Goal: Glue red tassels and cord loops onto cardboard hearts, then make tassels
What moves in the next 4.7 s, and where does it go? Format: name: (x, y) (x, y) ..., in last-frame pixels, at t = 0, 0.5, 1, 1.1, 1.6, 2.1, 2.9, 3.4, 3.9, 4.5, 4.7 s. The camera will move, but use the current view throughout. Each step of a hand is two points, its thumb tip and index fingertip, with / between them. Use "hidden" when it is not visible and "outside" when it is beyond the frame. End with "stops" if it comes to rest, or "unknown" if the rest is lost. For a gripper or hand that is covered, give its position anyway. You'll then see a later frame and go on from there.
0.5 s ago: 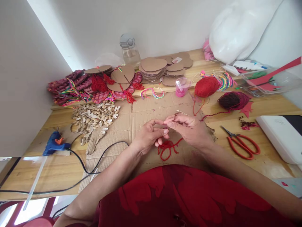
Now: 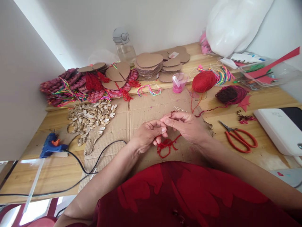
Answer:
red yarn tassel: (164, 144) (162, 139) (161, 137) (161, 137) (161, 138) (162, 140) (161, 138) (161, 138) (161, 139) (160, 137) (159, 136)
dark maroon yarn strand: (172, 114) (163, 117) (163, 118) (163, 118) (162, 119) (163, 120) (161, 120) (162, 119) (163, 120) (163, 118) (162, 116)
left hand: (170, 128)/(166, 128) (165, 121)/(161, 123) (164, 123)/(158, 123) (164, 123)/(157, 123) (163, 124)/(154, 123) (165, 126)/(155, 124) (164, 120)/(156, 122) (164, 120)/(157, 122) (165, 121)/(157, 123) (164, 120)/(158, 121) (162, 118)/(156, 119)
right hand: (164, 120)/(163, 124) (164, 120)/(161, 126) (167, 120)/(165, 122) (167, 121)/(166, 124) (169, 131)/(168, 133) (165, 123)/(165, 125) (163, 124)/(164, 120) (165, 118)/(166, 122) (165, 117)/(169, 121) (166, 119)/(169, 123) (166, 119)/(169, 123)

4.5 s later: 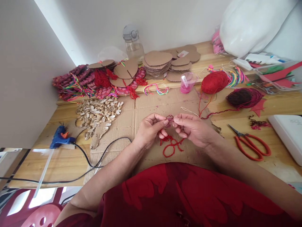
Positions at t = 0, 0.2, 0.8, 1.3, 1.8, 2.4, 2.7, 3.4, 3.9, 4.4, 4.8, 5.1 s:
red yarn tassel: (166, 137) (164, 135) (161, 133) (161, 134) (156, 131) (160, 133) (162, 138) (162, 132) (163, 128) (166, 128) (166, 129) (168, 134)
dark maroon yarn strand: (170, 118) (169, 116) (171, 116) (167, 115) (168, 116) (166, 113) (165, 121) (165, 123) (169, 123) stops
left hand: (171, 121)/(165, 121) (169, 117)/(163, 119) (159, 112)/(154, 116) (162, 114)/(158, 117) (158, 113)/(153, 115) (163, 112)/(157, 114) (172, 123)/(164, 122) (166, 123)/(163, 118) (170, 122)/(168, 122) (171, 123)/(170, 122) (170, 121)/(166, 123) (169, 120)/(167, 122)
right hand: (173, 120)/(176, 123) (173, 120)/(176, 124) (168, 138)/(175, 139) (169, 126)/(173, 128) (162, 131)/(166, 135) (171, 124)/(171, 126) (168, 129)/(168, 132) (168, 126)/(171, 130) (170, 120)/(174, 125) (169, 121)/(176, 125) (168, 123)/(169, 124) (172, 121)/(174, 124)

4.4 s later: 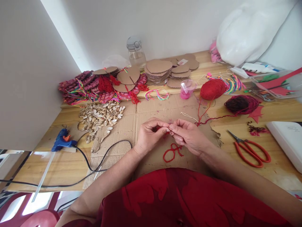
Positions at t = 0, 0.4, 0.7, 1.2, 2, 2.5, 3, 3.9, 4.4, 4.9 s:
red yarn tassel: (167, 132) (166, 134) (169, 139) (167, 133) (160, 134) (164, 131) (167, 138) (163, 137) (161, 136) (162, 135)
dark maroon yarn strand: (169, 129) (168, 125) (169, 127) (171, 127) (164, 133) (175, 132) (169, 125) (167, 127) (164, 130) (170, 125)
left hand: (171, 127)/(170, 127) (170, 126)/(166, 128) (169, 125)/(167, 127) (172, 126)/(170, 127) (155, 112)/(153, 117) (161, 116)/(157, 116) (170, 124)/(171, 124) (167, 122)/(162, 125) (165, 119)/(159, 124) (172, 125)/(167, 128)
right hand: (170, 126)/(176, 130) (168, 127)/(169, 129) (172, 126)/(174, 129) (170, 127)/(171, 131) (167, 133)/(169, 138) (165, 137)/(162, 128) (169, 126)/(169, 132) (168, 130)/(171, 133) (171, 139)/(171, 142) (164, 135)/(164, 136)

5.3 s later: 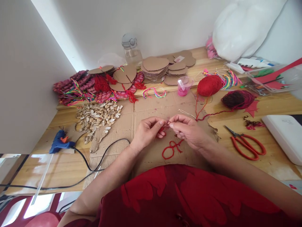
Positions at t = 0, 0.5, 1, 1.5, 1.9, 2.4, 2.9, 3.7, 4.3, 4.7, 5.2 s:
red yarn tassel: (163, 130) (163, 134) (161, 133) (156, 131) (157, 131) (157, 131) (157, 131) (158, 132) (161, 133) (161, 133) (159, 131)
left hand: (167, 121)/(167, 124) (167, 128)/(169, 128) (167, 124)/(168, 123) (168, 131)/(167, 132) (169, 129)/(167, 130) (169, 128)/(167, 130) (168, 127)/(167, 130) (168, 128)/(168, 129) (166, 127)/(167, 128) (166, 127)/(167, 129) (169, 126)/(167, 127)
right hand: (169, 124)/(172, 124) (167, 128)/(163, 117) (172, 121)/(173, 126) (172, 123)/(174, 127) (173, 122)/(175, 127) (170, 125)/(172, 131) (171, 125)/(171, 130) (171, 126)/(169, 129) (170, 128)/(166, 123) (170, 126)/(165, 125) (172, 126)/(169, 127)

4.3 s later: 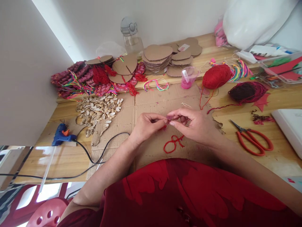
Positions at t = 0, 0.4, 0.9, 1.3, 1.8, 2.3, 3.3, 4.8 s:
red yarn tassel: (163, 127) (163, 127) (161, 125) (161, 125) (161, 128) (158, 129) (156, 127) (158, 130)
red-handled scissors: (251, 137) (251, 137) (251, 137) (251, 137) (251, 137) (244, 134) (246, 133) (176, 134)
dark maroon yarn strand: (172, 119) (170, 119) (171, 119) (171, 118) (170, 115) (181, 117) (181, 116) (181, 120)
left hand: (168, 121)/(169, 122) (169, 121)/(169, 123) (171, 120)/(169, 121) (171, 121)/(170, 122) (168, 118)/(167, 120) (165, 116)/(164, 116) (161, 112)/(160, 114) (167, 118)/(165, 118)
right hand: (173, 122)/(168, 117) (172, 121)/(168, 119) (175, 120)/(172, 121) (175, 119)/(172, 120) (177, 114)/(173, 111) (234, 137)/(247, 141) (243, 137)/(246, 137) (171, 135)/(178, 136)

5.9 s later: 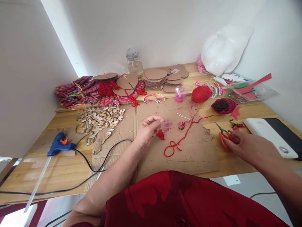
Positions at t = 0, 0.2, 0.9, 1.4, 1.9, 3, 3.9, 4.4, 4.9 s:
red yarn tassel: (160, 134) (159, 134) (165, 132) (168, 133) (160, 134) (168, 124) (168, 127) (164, 125) (167, 131)
left hand: (165, 119)/(162, 122) (166, 120)/(164, 122) (168, 122)/(170, 118) (172, 127)/(172, 130) (162, 117)/(164, 111) (169, 125)/(168, 134) (166, 127)/(165, 134) (154, 119)/(159, 115) (170, 133)/(174, 133)
right hand: (219, 136)/(235, 145) (220, 134)/(227, 137) (168, 123)/(166, 129) (176, 112)/(173, 117) (165, 130)/(160, 127) (173, 112)/(177, 119) (171, 126)/(169, 129) (175, 126)/(176, 131) (172, 130)/(171, 136)

